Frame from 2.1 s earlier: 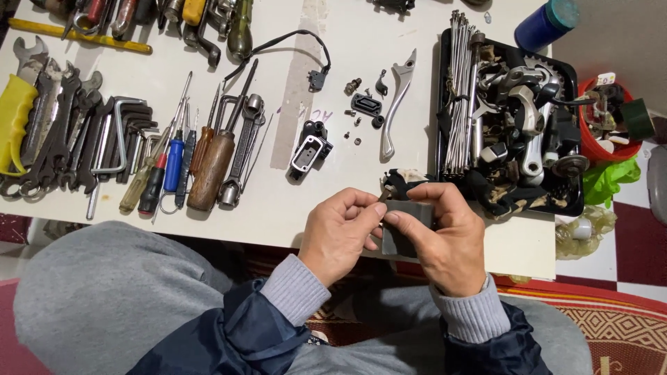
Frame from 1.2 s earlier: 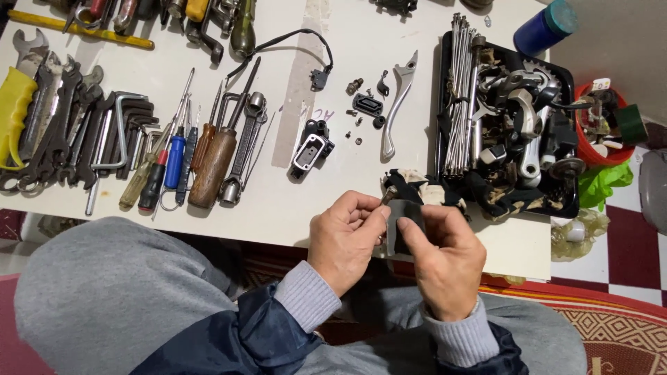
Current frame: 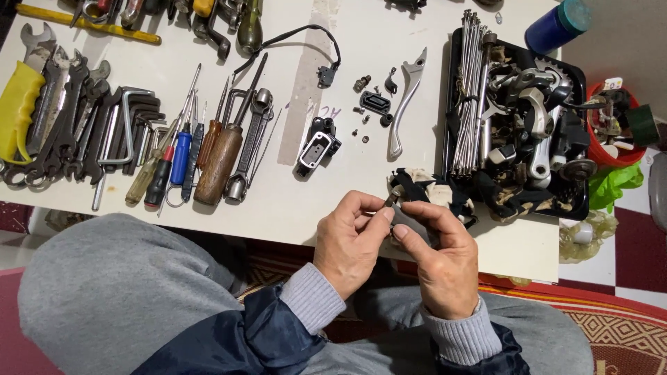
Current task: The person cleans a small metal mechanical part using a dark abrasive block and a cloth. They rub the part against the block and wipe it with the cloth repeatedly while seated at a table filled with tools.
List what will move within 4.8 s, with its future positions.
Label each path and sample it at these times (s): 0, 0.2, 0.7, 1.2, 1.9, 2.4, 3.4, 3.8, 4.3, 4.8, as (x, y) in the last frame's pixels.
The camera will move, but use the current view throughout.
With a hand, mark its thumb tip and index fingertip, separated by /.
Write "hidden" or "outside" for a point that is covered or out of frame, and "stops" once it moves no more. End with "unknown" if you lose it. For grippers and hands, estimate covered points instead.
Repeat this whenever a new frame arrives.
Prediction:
small metal piston part: (391, 200) (389, 200) (390, 199) (399, 204) (406, 207) (402, 210) (408, 211) (410, 210) (415, 214) (415, 213)
left hand: (385, 217)/(382, 214) (384, 215)/(378, 213) (385, 215)/(387, 210) (388, 219)/(399, 218) (392, 225)/(405, 226) (396, 224)/(409, 228) (396, 226)/(408, 232) (399, 220)/(408, 224) (401, 227)/(412, 228) (405, 227)/(415, 229)
right hand: (398, 234)/(403, 209) (395, 236)/(400, 207) (415, 226)/(414, 212) (409, 213)/(416, 205) (416, 216)/(421, 211) (412, 219)/(420, 214) (424, 220)/(429, 215) stops

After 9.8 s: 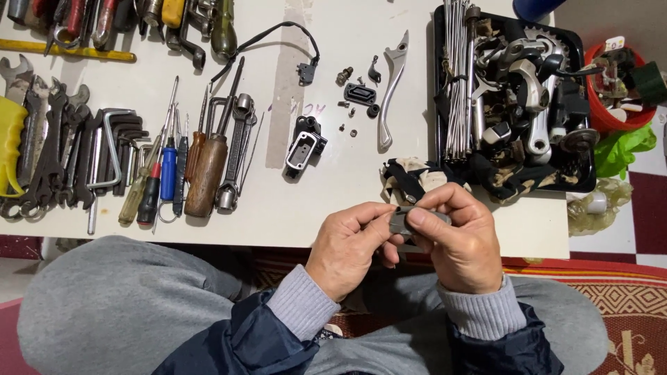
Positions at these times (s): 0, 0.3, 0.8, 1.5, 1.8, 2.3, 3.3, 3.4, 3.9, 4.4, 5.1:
left hand: (392, 215)/(404, 217) (394, 217)/(406, 219) (393, 220)/(406, 218) (396, 219)/(407, 220) (398, 220)/(405, 218) (394, 220)/(404, 217) (395, 218)/(406, 231) (393, 218)/(407, 231) (395, 220)/(407, 232) (397, 219)/(407, 222) (397, 220)/(409, 225)
right hand: (414, 212)/(420, 208) (410, 212)/(420, 211) (420, 213)/(427, 211) (419, 214)/(426, 211) (419, 214)/(425, 214) (420, 213)/(425, 213) (430, 212)/(435, 212) (423, 214)/(429, 213) (428, 212)/(434, 213) (417, 214)/(423, 215) (431, 211)/(436, 211)

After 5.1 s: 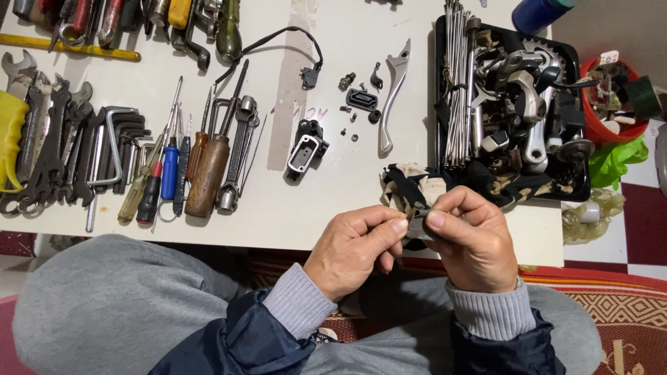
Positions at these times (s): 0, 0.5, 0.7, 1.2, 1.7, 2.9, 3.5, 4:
dark grey abrasive sheet: (418, 227) (407, 234) (405, 234) (415, 229) (413, 229) (410, 228) stops
right hand: (432, 216)/(437, 215) (420, 222)/(424, 221) (417, 221)/(423, 222) (427, 218)/(435, 219) (426, 217)/(433, 218) (421, 219)/(431, 218) (424, 216)/(433, 216) (422, 214)/(430, 217)

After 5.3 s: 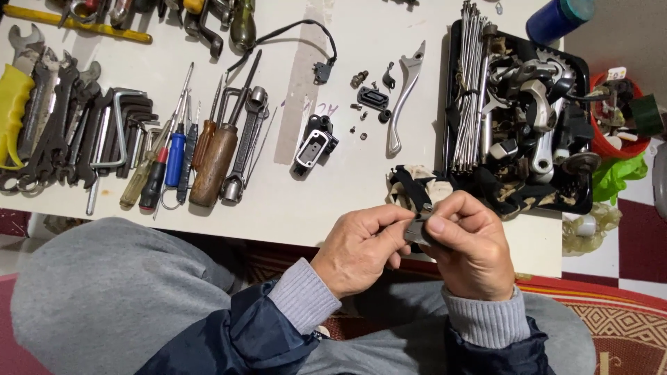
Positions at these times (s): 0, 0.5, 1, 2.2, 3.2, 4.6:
right hand: (432, 219)/(439, 224) (439, 219)/(447, 222) (435, 221)/(443, 224) (429, 226)/(435, 226) (425, 219)/(428, 214) (426, 220)/(428, 223)

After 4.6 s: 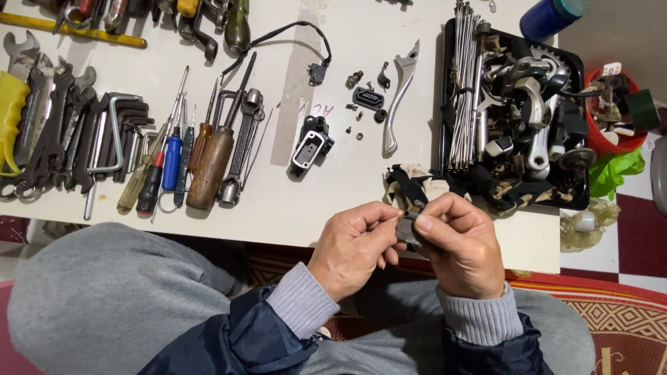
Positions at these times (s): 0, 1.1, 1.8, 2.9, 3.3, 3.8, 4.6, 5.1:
right hand: (422, 219)/(425, 222) (431, 220)/(434, 223) (425, 221)/(431, 224) (433, 216)/(438, 219) (429, 216)/(434, 219) (427, 217)/(426, 191) (424, 214)/(424, 209) (420, 211)/(424, 216)

